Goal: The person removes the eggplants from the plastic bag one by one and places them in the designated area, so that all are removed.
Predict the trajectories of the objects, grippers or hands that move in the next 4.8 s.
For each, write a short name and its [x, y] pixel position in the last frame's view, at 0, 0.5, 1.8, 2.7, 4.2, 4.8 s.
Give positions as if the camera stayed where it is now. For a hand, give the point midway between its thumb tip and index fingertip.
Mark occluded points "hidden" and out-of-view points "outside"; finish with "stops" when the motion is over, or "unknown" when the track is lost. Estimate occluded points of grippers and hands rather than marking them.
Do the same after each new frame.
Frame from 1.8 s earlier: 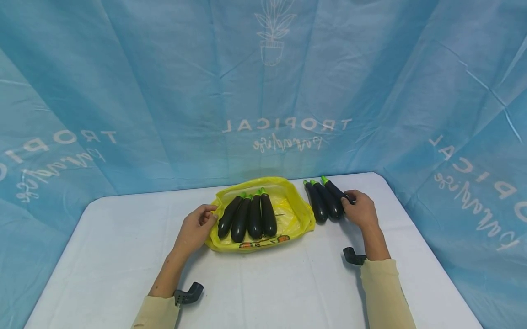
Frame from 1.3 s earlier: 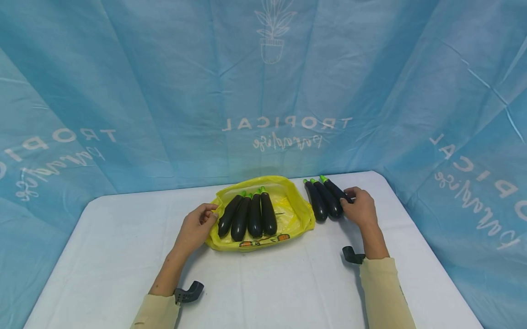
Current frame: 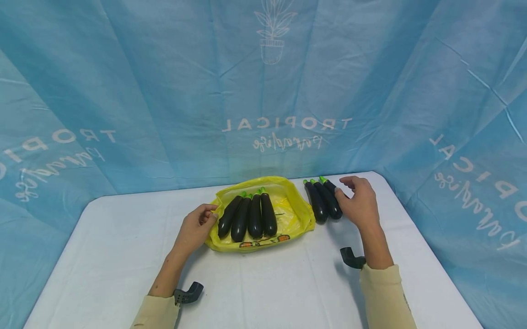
right hand: [333, 185] [322, 185] [293, 195] [275, 205] [267, 216] [265, 215]

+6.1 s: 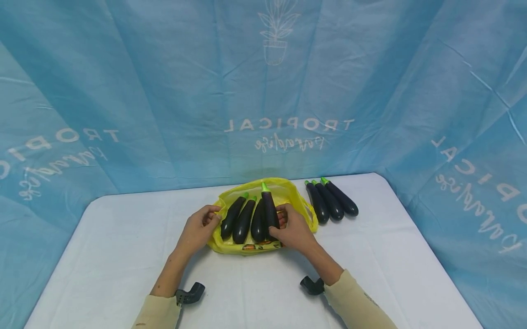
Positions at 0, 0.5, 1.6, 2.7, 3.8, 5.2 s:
dark purple eggplant: [270, 211] [271, 211] [295, 207] [329, 190] [341, 187] [355, 188]
right hand: [267, 218] [267, 219] [293, 214] [328, 197] [344, 193] [357, 193]

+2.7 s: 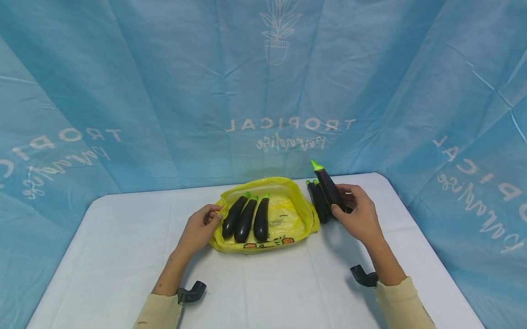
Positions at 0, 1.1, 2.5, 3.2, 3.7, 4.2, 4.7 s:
dark purple eggplant: [330, 189] [342, 187] [356, 188] [354, 193] stops
right hand: [329, 196] [345, 192] [359, 193] [357, 197] stops

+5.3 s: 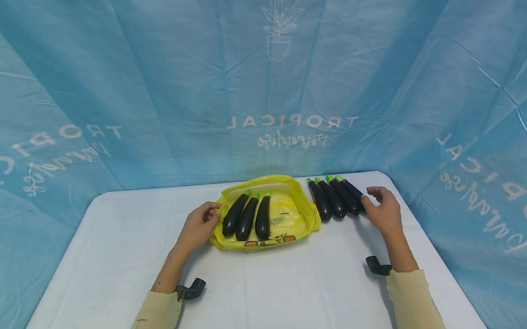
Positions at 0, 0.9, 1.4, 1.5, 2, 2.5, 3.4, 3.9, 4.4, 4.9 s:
right hand: [360, 192] [326, 196] [300, 204] [294, 205] [271, 207] [258, 210] [256, 214] stops

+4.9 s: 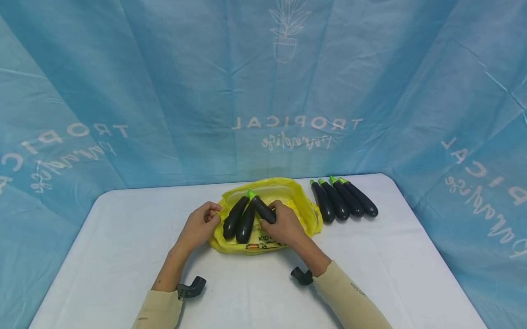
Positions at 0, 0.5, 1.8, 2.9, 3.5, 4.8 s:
dark purple eggplant: [264, 210] [263, 210] [299, 206] [335, 192] [350, 187] [370, 187]
right hand: [259, 216] [261, 214] [295, 209] [334, 195] [349, 190] [372, 188]

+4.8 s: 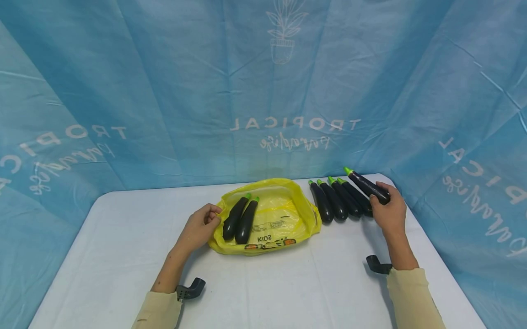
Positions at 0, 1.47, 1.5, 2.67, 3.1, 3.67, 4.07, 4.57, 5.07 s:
right hand: [370, 188] [373, 195] [373, 195] [365, 189] [354, 190] [340, 193] [328, 195] [311, 200] [294, 205]

